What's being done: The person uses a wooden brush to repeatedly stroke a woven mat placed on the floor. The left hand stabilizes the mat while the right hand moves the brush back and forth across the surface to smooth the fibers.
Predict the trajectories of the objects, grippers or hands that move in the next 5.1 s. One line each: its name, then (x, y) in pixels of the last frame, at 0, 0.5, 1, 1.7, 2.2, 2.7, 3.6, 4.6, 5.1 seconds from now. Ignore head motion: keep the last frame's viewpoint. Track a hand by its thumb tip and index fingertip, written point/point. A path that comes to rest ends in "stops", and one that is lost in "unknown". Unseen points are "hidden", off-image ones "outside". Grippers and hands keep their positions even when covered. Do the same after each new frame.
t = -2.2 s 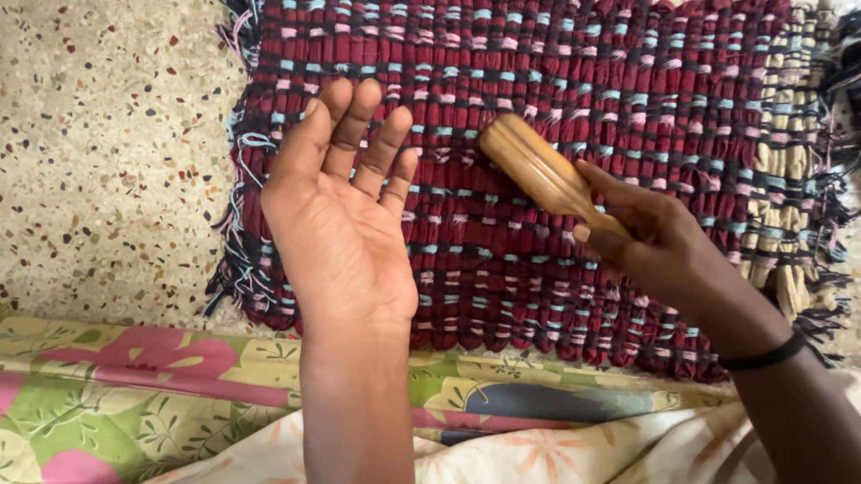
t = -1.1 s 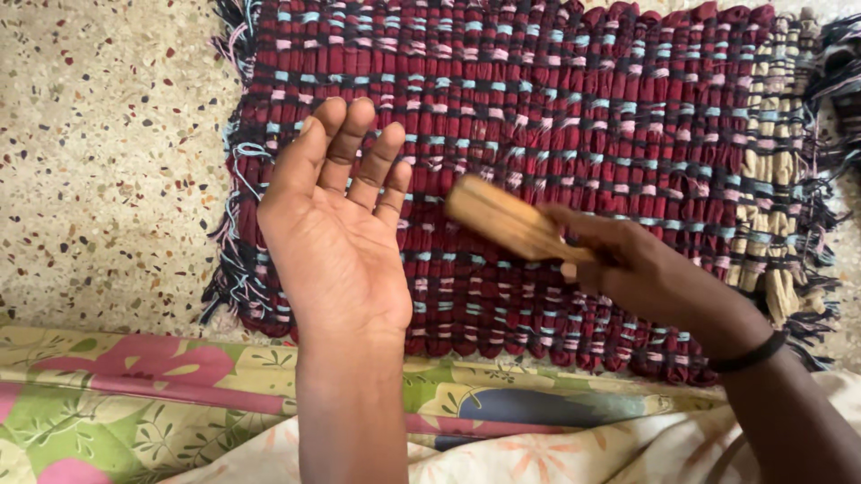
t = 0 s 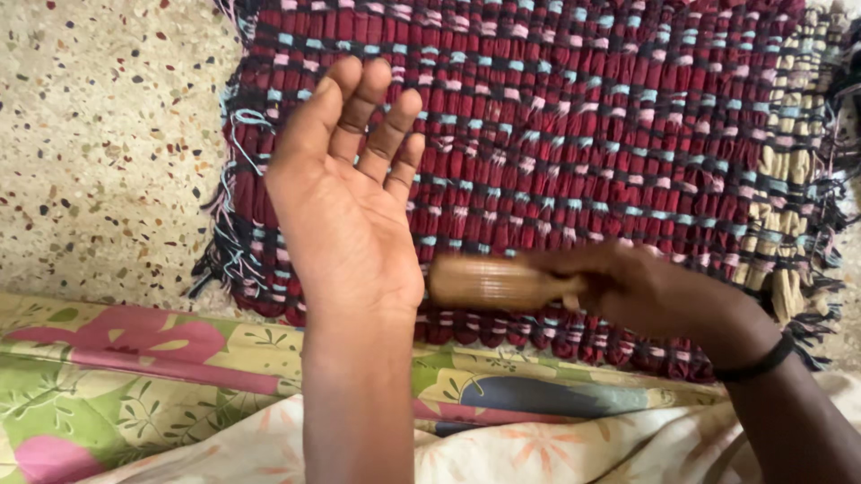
wooden brush: (503, 285) (478, 313) (479, 309) (476, 254) (473, 250) (503, 211) (522, 212) (501, 242) (492, 225)
left hand: (319, 95)/(349, 68) (312, 100)/(340, 78) (316, 97)/(342, 77) (320, 96)/(346, 77) (320, 95)/(347, 73) (319, 94)/(347, 74) (320, 95)/(346, 77) (338, 92)/(362, 76) (340, 92)/(364, 74)
right hand: (574, 289)/(521, 267) (549, 318)/(489, 277) (560, 322)/(485, 277) (533, 289)/(490, 226) (533, 289)/(490, 224) (558, 251)/(531, 200) (585, 248)/(548, 210) (572, 256)/(531, 225) (565, 252)/(523, 222)

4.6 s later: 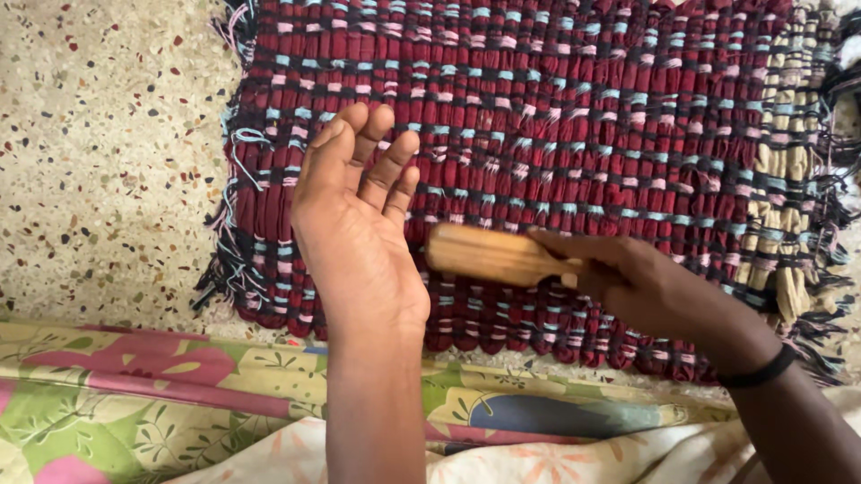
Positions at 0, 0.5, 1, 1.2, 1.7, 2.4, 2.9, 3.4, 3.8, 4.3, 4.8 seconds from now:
wooden brush: (504, 258) (495, 243) (481, 252) (485, 311) (489, 293) (489, 252) (503, 225) (508, 219) (526, 203) (525, 191) (533, 187)
right hand: (576, 272)/(534, 241) (569, 269)/(526, 239) (555, 283)/(516, 251) (547, 312)/(501, 281) (554, 302)/(510, 270) (565, 273)/(522, 244) (562, 255)/(537, 223) (564, 251)/(537, 215) (572, 243)/(565, 206) (575, 233)/(563, 198) (582, 235)/(574, 199)

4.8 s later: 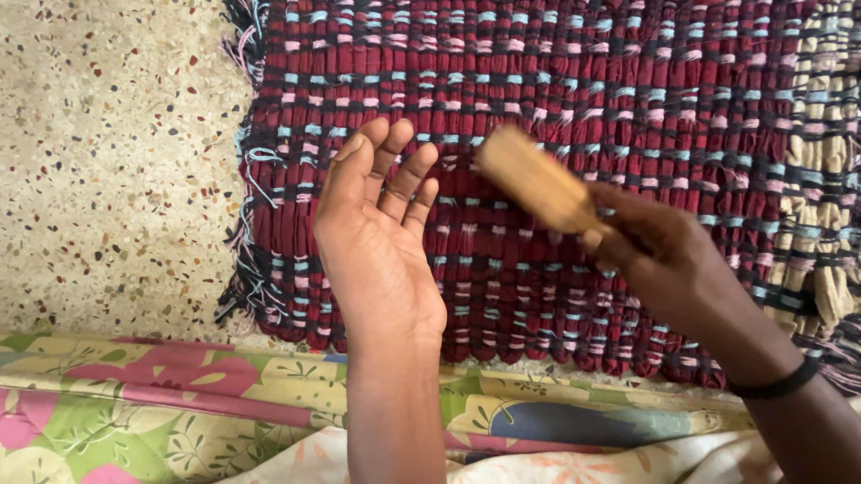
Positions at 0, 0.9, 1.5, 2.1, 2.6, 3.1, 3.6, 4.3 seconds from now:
wooden brush: (548, 190) (579, 178) (574, 190) (620, 163) (571, 175) (528, 223) (517, 243) (539, 190)
left hand: (353, 146)/(379, 125) (361, 148)/(386, 127) (364, 145)/(388, 126) (369, 147)/(392, 128) (373, 163)/(389, 146) (374, 160)/(389, 138) stops
right hand: (599, 237)/(590, 200) (609, 224)/(602, 233) (588, 240)/(566, 240) (620, 210)/(595, 232) (621, 208)/(591, 242) (588, 243)/(576, 285) (578, 263)/(582, 301) (586, 243)/(561, 250)

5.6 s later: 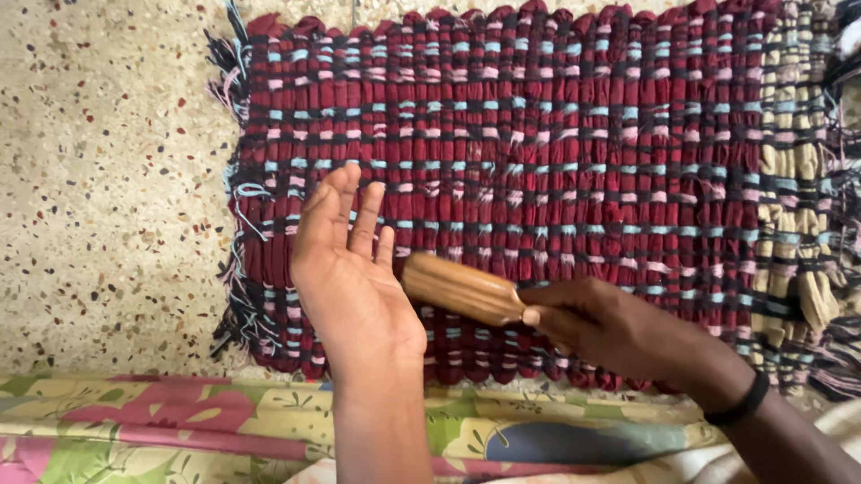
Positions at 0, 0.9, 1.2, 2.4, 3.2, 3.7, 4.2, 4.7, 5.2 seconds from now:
wooden brush: (479, 294) (526, 207) (522, 215) (543, 202) (535, 220) (529, 222) (527, 225) (526, 222) (528, 218)
left hand: (320, 196)/(340, 167) (339, 195)/(362, 172) (353, 192)/(375, 171) (360, 190)/(378, 172) (362, 189)/(381, 170) (358, 191)/(380, 172) (361, 196)/(383, 175) (360, 190)/(380, 171) (362, 189)/(384, 171)
right hand: (538, 314)/(509, 313) (568, 244)/(549, 244) (562, 254)/(553, 275) (577, 241)/(563, 266) (545, 275)/(558, 297) (544, 279)/(556, 300) (540, 282)/(558, 302) (540, 278)/(558, 299) (543, 272)/(555, 293)

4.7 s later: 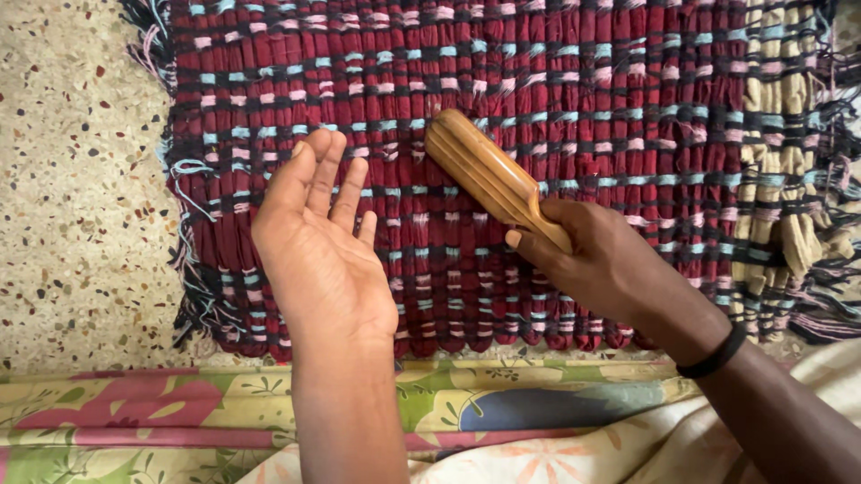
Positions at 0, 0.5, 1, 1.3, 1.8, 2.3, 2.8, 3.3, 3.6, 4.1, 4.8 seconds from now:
wooden brush: (495, 180) (497, 175) (520, 182) (565, 139) (627, 137) (603, 139) (577, 159) (571, 158) (613, 129) (628, 136) (588, 132)
left hand: (297, 154)/(323, 133) (299, 153)/(328, 131) (302, 150)/(328, 129) (304, 150)/(332, 126) (338, 152)/(358, 132) (340, 153)/(358, 132) (344, 158)/(358, 137) (356, 155)/(368, 140) (361, 153)/(376, 139) (342, 146)/(366, 128) (335, 147)/(357, 134)
right hand: (513, 239)/(533, 260) (515, 232)/(530, 254) (537, 233)/(536, 261) (554, 204)/(553, 237) (587, 171)/(572, 212) (578, 180)/(565, 216) (543, 210)/(551, 249) (538, 209)/(545, 249) (558, 186)/(545, 226) (569, 184)/(548, 222) (549, 200)/(518, 212)

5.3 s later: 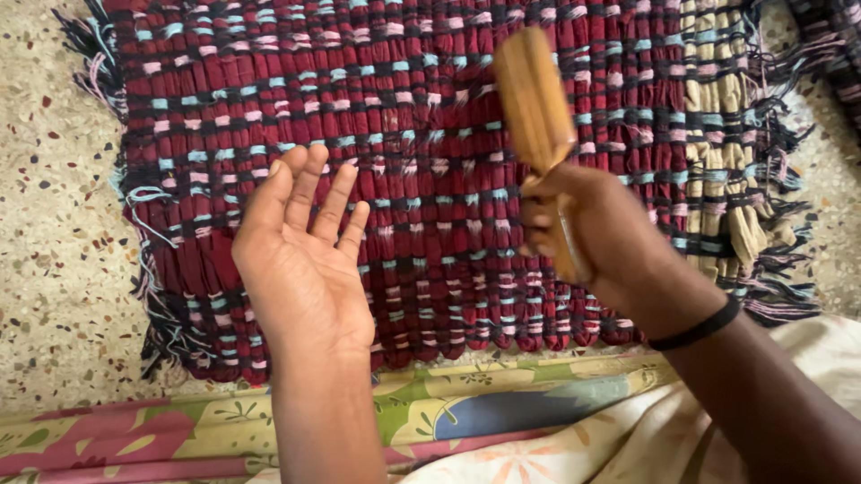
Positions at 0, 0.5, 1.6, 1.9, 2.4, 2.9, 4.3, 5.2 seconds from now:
wooden brush: (543, 132) (483, 150) (497, 158) (511, 149) (468, 191) (483, 178) (510, 84) (494, 115)
left hand: (273, 173)/(299, 156) (273, 173)/(299, 156) (306, 176)/(315, 160) (372, 189)/(343, 178) (381, 205)/(335, 173) (408, 226)/(367, 183) (405, 197)/(374, 176) (394, 220)/(376, 160)
right hand: (536, 187)/(525, 191) (519, 189)/(505, 195) (530, 220)/(523, 126) (544, 216)/(537, 115) (532, 232)/(494, 166) (537, 208)/(504, 144) (531, 129)/(549, 61) (539, 148)/(508, 87)

